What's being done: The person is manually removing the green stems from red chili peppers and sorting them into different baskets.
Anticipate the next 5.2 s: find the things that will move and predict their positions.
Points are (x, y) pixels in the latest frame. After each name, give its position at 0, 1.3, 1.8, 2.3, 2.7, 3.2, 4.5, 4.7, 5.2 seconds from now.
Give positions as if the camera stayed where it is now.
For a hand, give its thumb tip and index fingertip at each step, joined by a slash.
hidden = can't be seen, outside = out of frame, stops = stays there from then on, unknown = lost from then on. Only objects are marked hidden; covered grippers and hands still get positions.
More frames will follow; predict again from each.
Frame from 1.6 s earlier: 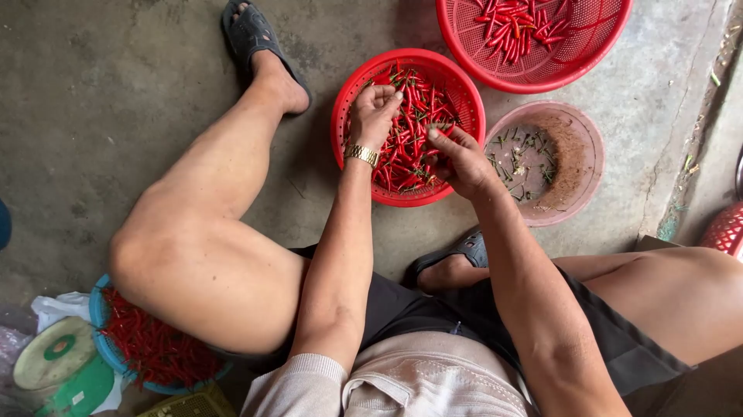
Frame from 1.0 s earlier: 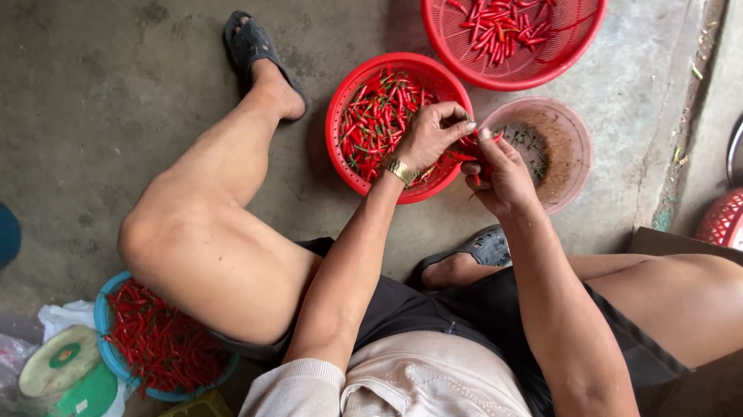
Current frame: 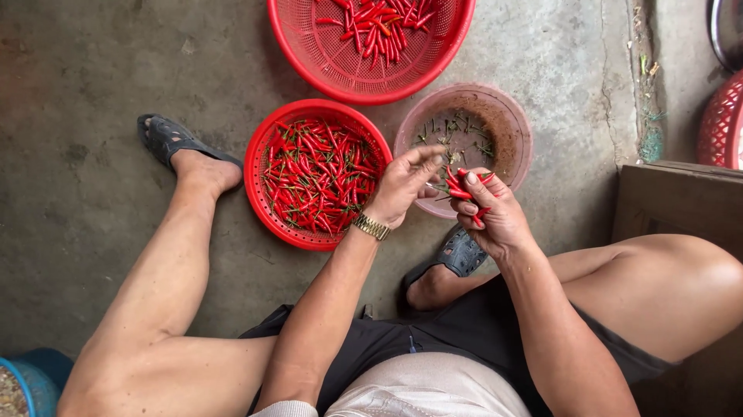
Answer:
left hand: (439, 159)/(441, 150) (414, 104)/(419, 88) (439, 167)/(436, 166) (436, 160)/(439, 164) (443, 163)/(446, 157) (431, 154)/(434, 163) (436, 161)/(436, 159) (450, 178)/(449, 171) (450, 173)/(447, 180)
right hand: (472, 173)/(467, 174) (466, 172)/(460, 173) (468, 168)/(466, 169) (469, 169)/(472, 167) (460, 169)/(459, 173) (452, 179)/(450, 178) (456, 178)/(444, 182) (455, 181)/(444, 179) (438, 191)/(440, 204)

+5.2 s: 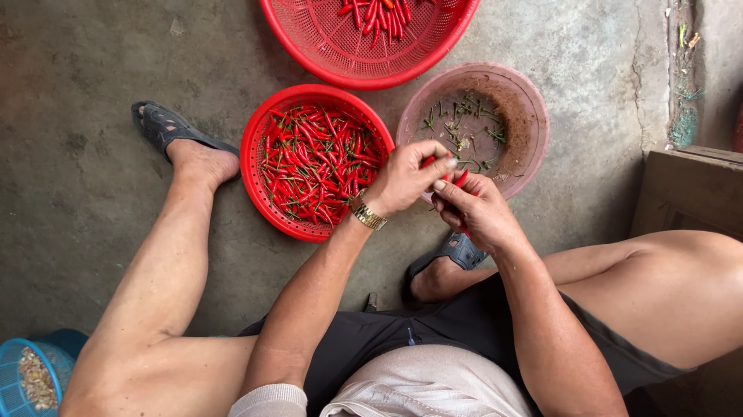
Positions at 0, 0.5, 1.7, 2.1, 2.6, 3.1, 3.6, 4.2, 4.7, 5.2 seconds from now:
bunch of red chili peppers: (457, 188) (454, 187) (484, 185) (472, 180) (472, 190) (461, 196) (462, 192) (461, 197) (468, 205) (474, 193)
left hand: (454, 161)/(452, 168) (465, 168)/(459, 144) (451, 157)/(451, 161) (444, 153)/(441, 155) (465, 163)/(467, 154) (473, 191)/(475, 185) (455, 169)/(456, 164) (436, 144)/(437, 141) (441, 145)/(436, 139) (399, 65)/(399, 53)
right hand: (440, 183)/(442, 196) (439, 187)/(436, 187) (502, 151)/(488, 126) (473, 163)/(467, 160) (483, 153)/(465, 158) (508, 152)/(463, 147) (487, 153)/(452, 154) (457, 170)/(453, 173) (466, 166)/(455, 171) (478, 155)/(467, 153)

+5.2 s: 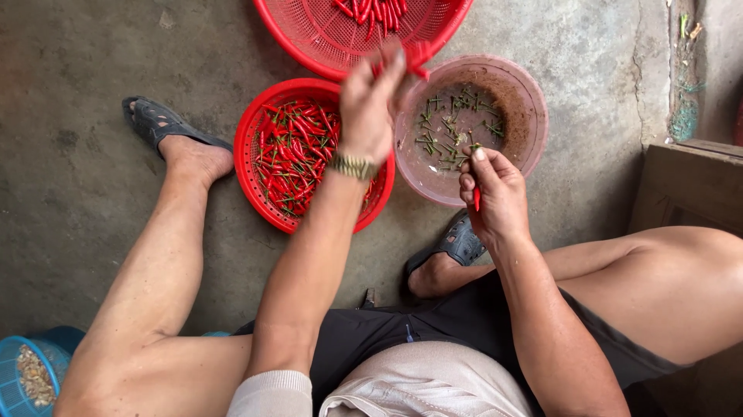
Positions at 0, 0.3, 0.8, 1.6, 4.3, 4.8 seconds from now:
left hand: (401, 60)/(401, 48) (451, 160)/(474, 146) (451, 152)/(448, 149) (462, 156)/(465, 154) (372, 167)/(370, 161) (382, 159)/(386, 152)
right hand: (480, 152)/(469, 150) (490, 158)/(486, 152) (465, 166)/(462, 166) (490, 156)/(467, 142) unknown

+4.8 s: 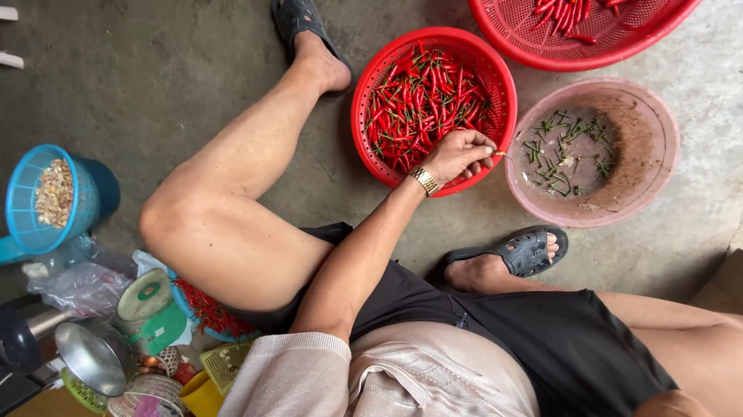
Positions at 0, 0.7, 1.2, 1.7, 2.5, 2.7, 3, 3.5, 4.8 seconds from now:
bunch of red chili peppers: hidden hidden hidden hidden hidden hidden (433, 142) (446, 139) (591, 195)
small yellowish-brown chili pepper: (497, 153) (532, 176) (557, 187) hidden hidden hidden hidden hidden hidden
left hand: (487, 150)/(491, 146) (525, 169)/(527, 166) (549, 171)/(552, 175) (437, 71)/(429, 51) (379, 108)/(353, 103) (379, 108)/(353, 102) (381, 110)/(353, 102) (382, 108)/(353, 102) (596, 167)/(585, 170)

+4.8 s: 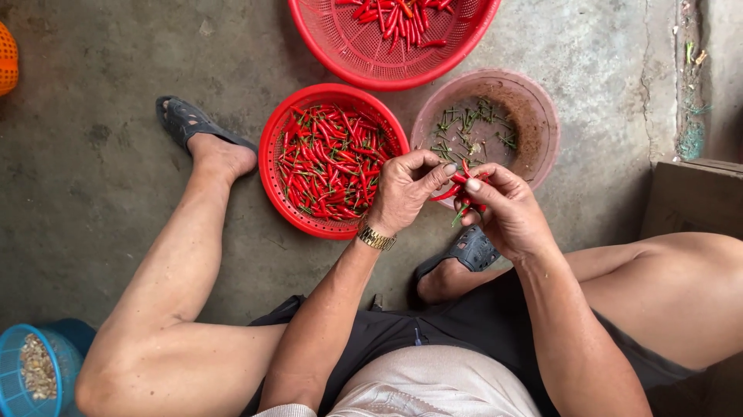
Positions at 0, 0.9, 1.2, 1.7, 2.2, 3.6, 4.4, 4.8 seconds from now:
bunch of red chili peppers: (464, 191) (470, 187) (473, 182) (469, 188) (468, 188) (453, 205) (458, 210) (455, 211)
left hand: (452, 169)/(449, 172) (460, 163)/(458, 161) (431, 117)/(402, 68) (451, 171)/(450, 165) (450, 160)/(451, 160) (439, 138)/(439, 156) (452, 169)/(455, 167) (428, 145)/(427, 146)
right hand: (473, 181)/(470, 178) (475, 177)/(476, 177) (484, 172)/(484, 170) (466, 182)/(466, 181) (467, 181)/(467, 181) (459, 187)/(453, 186) (469, 194)/(462, 191) (462, 194)/(455, 193)

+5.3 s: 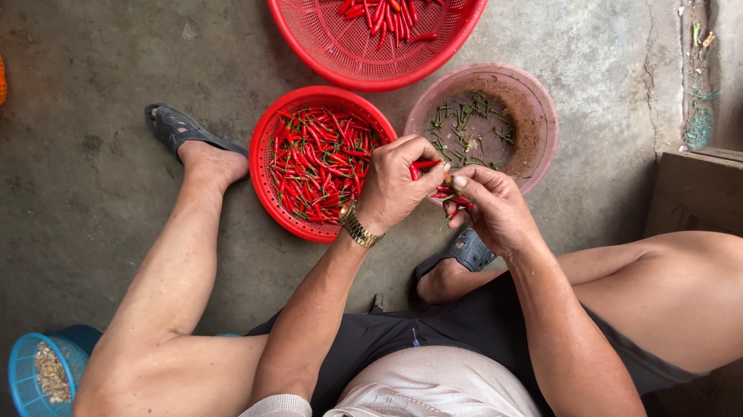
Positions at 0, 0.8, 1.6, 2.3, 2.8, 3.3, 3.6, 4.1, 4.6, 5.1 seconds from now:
bunch of red chili peppers: (456, 199) (465, 182) (459, 183) (465, 186) (458, 192) (459, 183) (472, 173) (469, 196) (478, 189) (492, 178)
left hand: (446, 164)/(437, 167) (444, 74)/(389, 9) (450, 165)/(449, 157) (458, 156)/(453, 155) (443, 140)/(434, 142) (432, 112)/(425, 125) (436, 105)/(429, 78) (451, 150)/(445, 145) (419, 133)/(425, 139) (466, 174)/(461, 175)
right hand: (460, 178)/(454, 183) (476, 166)/(471, 171) (464, 167)/(457, 167) (458, 175)/(456, 178) (453, 182)/(447, 184) (470, 170)/(460, 175) (488, 157)/(479, 161) (466, 171)/(462, 174) (488, 161)/(479, 165) (515, 152)/(506, 153)

